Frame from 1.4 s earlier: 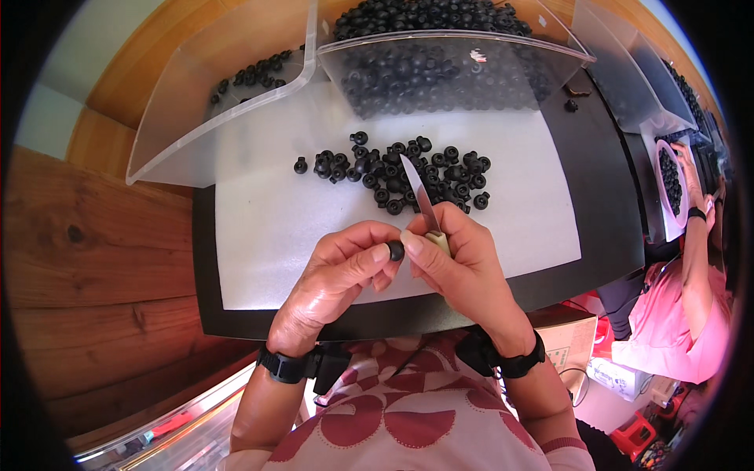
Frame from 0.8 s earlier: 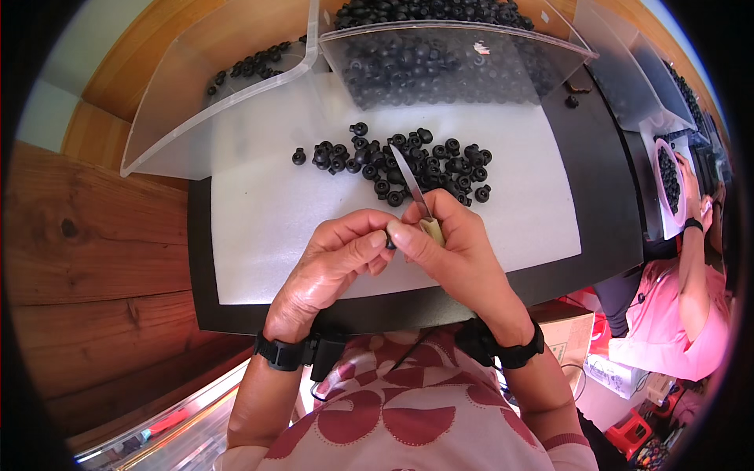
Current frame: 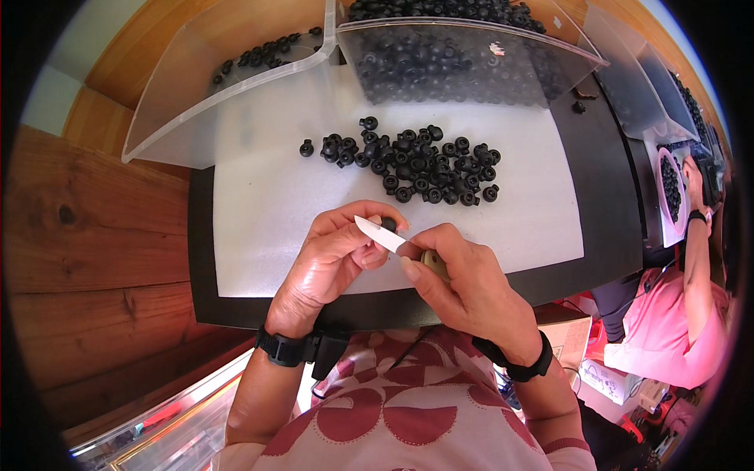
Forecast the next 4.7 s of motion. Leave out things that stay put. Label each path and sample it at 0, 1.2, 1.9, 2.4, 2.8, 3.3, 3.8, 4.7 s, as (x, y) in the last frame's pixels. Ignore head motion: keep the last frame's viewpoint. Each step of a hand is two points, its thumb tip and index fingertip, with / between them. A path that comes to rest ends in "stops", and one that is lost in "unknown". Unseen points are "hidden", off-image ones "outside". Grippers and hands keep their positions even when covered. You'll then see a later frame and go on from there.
small knife with pale green handle: (406, 248) (408, 246) (405, 243) (404, 234) (413, 211) (413, 207) (435, 198) (470, 211)
small black plastic knob: (388, 225) (386, 223) (388, 223) (387, 227) (386, 231) (390, 239) (281, 199) hidden
left hand: (369, 224)/(393, 217) (366, 223)/(390, 218) (370, 226)/(392, 216) (374, 221)/(395, 213) (374, 223)/(396, 219) (379, 229)/(399, 225) (259, 197)/(293, 180) (359, 214)/(361, 193)
right hand: (409, 268)/(423, 250) (411, 264)/(424, 247) (408, 261)/(421, 246) (405, 251)/(421, 236) (396, 233)/(412, 219) (396, 226)/(405, 228) (425, 224)/(425, 229) (455, 224)/(450, 231)

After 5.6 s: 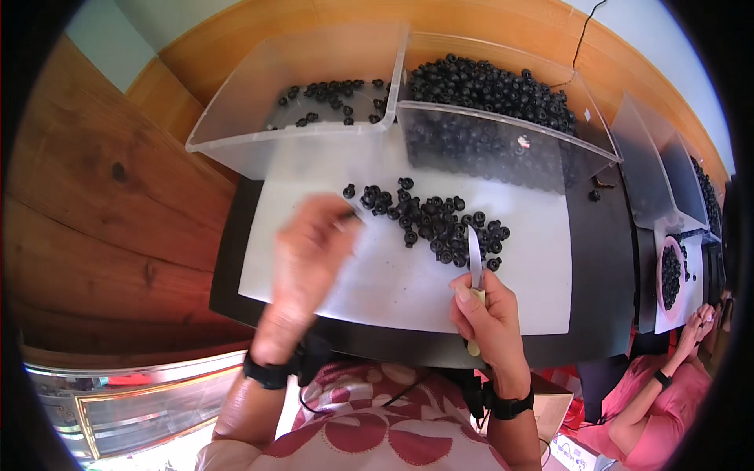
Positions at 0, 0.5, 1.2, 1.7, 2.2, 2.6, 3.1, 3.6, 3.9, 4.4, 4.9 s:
small knife with pale green handle: (477, 281) (479, 285) (478, 321) (498, 310) (506, 302) (503, 295) (505, 289) (493, 288) (491, 284) (492, 285) (497, 286)
small black plastic knob: (346, 217) (392, 252) (453, 299) (467, 313) (468, 320) (469, 308) (465, 300) (462, 301) stops
left hand: (360, 228)/(358, 214) (450, 303)/(445, 300) (443, 287)/(459, 297) (457, 298)/(468, 309) (463, 305)/(473, 317) (465, 293)/(469, 309) (459, 292)/(463, 299) (459, 294)/(466, 303) (453, 294)/(465, 300) (452, 293)/(463, 302) (449, 287)/(458, 297)
right hand: (463, 288)/(461, 295) (456, 300)/(455, 287) (457, 318)/(464, 295) (467, 317)/(469, 305) (480, 310)/(476, 308) (479, 302)/(473, 297) (485, 291)/(474, 288) (469, 296)/(472, 296) (471, 289)/(470, 294) stops

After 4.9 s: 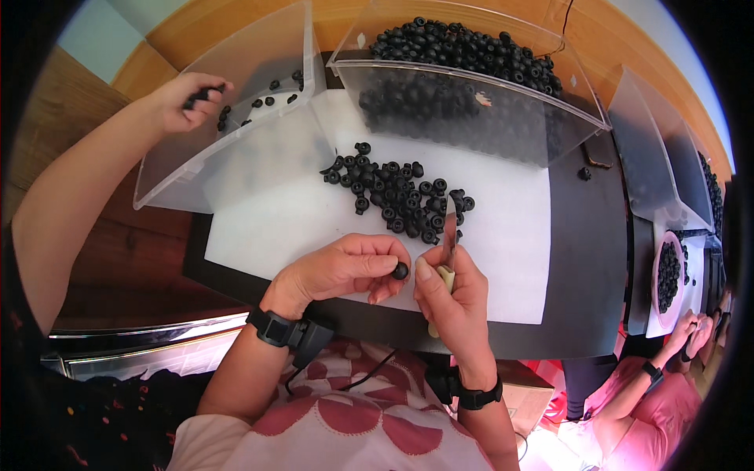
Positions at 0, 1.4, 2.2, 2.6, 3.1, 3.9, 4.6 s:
small knife with pale green handle: (448, 261) (423, 254) (401, 281) (401, 280) (413, 276) (421, 258) (403, 286)
small black plastic knob: (399, 271) (386, 264) (387, 249) (387, 249) (386, 255) (389, 265) (391, 260)
left hand: (390, 259)/(404, 272) (377, 243)/(395, 262) (374, 235)/(392, 246) (373, 236)/(391, 246) (377, 239)/(393, 250) (382, 250)/(395, 266) (377, 249)/(393, 257)
right hand: (418, 266)/(419, 268) (395, 260)/(405, 254) (397, 294)/(412, 277) (397, 295)/(410, 280) (393, 290)/(412, 272) (400, 260)/(405, 261) (398, 299)/(409, 288)

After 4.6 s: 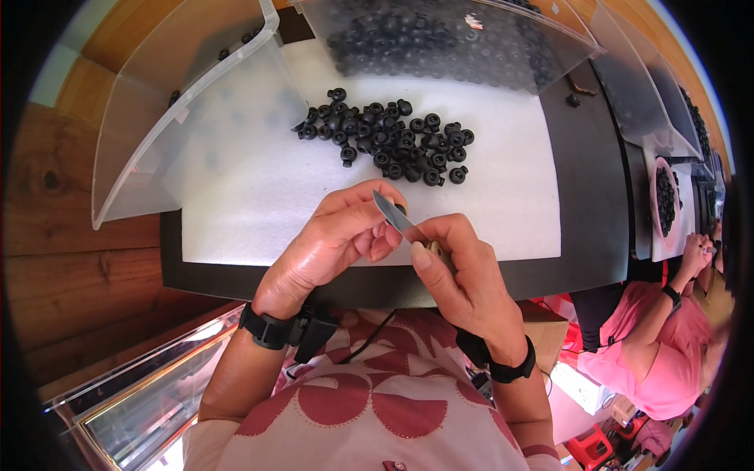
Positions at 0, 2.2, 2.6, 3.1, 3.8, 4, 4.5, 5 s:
small knife with pale green handle: (418, 238) (450, 209) stops
translucent plastic bin with a few black parts: (198, 104) (198, 104) (198, 104) (190, 96) (194, 65) stops
small black plastic knob: (398, 211) (408, 238) hidden hidden hidden hidden hidden hidden
left hand: (381, 200)/(399, 207) (400, 220)/(418, 238) (100, 121)/(121, 102) (145, 147)/(157, 141) (141, 114)/(147, 97) (134, 123)/(133, 99) (265, 134)/(275, 110) (276, 139)/(280, 125)
right hand: (416, 253)/(425, 238) (427, 215)/(424, 215) (422, 216)/(421, 217) (422, 222)/(421, 223) stops

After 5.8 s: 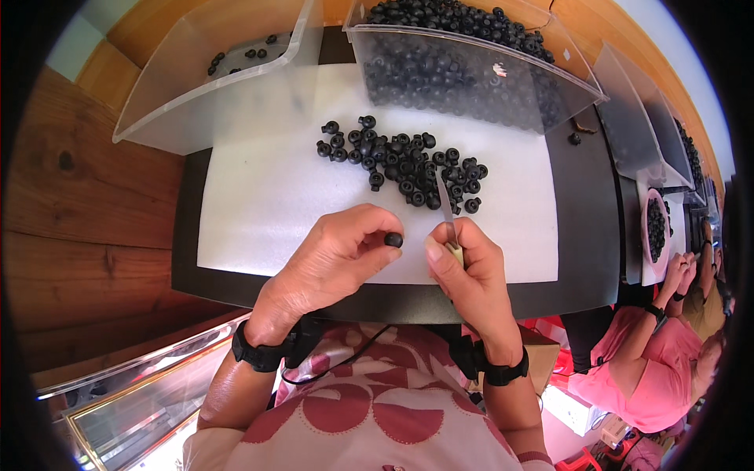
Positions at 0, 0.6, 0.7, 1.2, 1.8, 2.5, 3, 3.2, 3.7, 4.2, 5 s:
small knife with pale green handle: (452, 235) (448, 236) (452, 236) (462, 241) (456, 241) (449, 245) (448, 239) (448, 233) (407, 242) (405, 241) (403, 237)
small black plastic knob: (394, 239) (409, 257) (410, 254) (416, 253) (419, 257) (413, 252) (405, 255) (404, 248) (388, 212) stops
left hand: (392, 256)/(397, 240) (409, 271)/(414, 251) (413, 270)/(419, 252) (417, 264)/(431, 252) (417, 252)/(435, 254) (403, 236)/(414, 249) (398, 236)/(410, 262) (394, 228)/(409, 254) (368, 191)/(393, 213) (371, 200)/(392, 211) (369, 203)/(390, 216)
right hand: (429, 248)/(432, 249) (423, 243)/(429, 253) (426, 243)/(432, 253) (431, 254)/(435, 234) (434, 254)/(433, 237) (415, 260)/(416, 249) (421, 250)/(415, 250) (420, 242)/(413, 243) (409, 256)/(416, 235) (404, 258)/(415, 237) (402, 253)/(413, 237)

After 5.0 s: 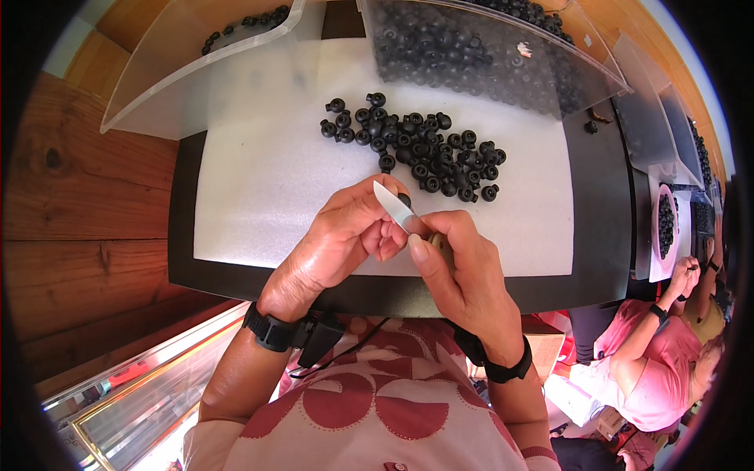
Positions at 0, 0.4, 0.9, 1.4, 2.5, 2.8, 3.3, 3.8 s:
small knife with pale green handle: (417, 227) (416, 217) (437, 209) (441, 202) (483, 225) (476, 228) (469, 222) (452, 206)
small black plastic knob: (403, 201) (400, 211) (402, 210) (401, 221) hidden hidden hidden hidden
small black plastic knob: (329, 128) (329, 128) (329, 128) (329, 128) (329, 128) (332, 131) (355, 162) (406, 217)
left hand: (380, 189)/(402, 203) (388, 189)/(407, 205) (387, 182)/(411, 205) (396, 197)/(412, 211) (246, 93)/(266, 83) (321, 142)/(330, 125) (356, 169)/(358, 159) (394, 192)/(421, 216)
right hand: (415, 245)/(428, 228) (415, 234)/(428, 221) (415, 217)/(425, 207) (410, 209)/(420, 210) (456, 233)/(454, 235) (446, 243)/(446, 241) (444, 236)/(441, 236) (423, 220)/(428, 210)

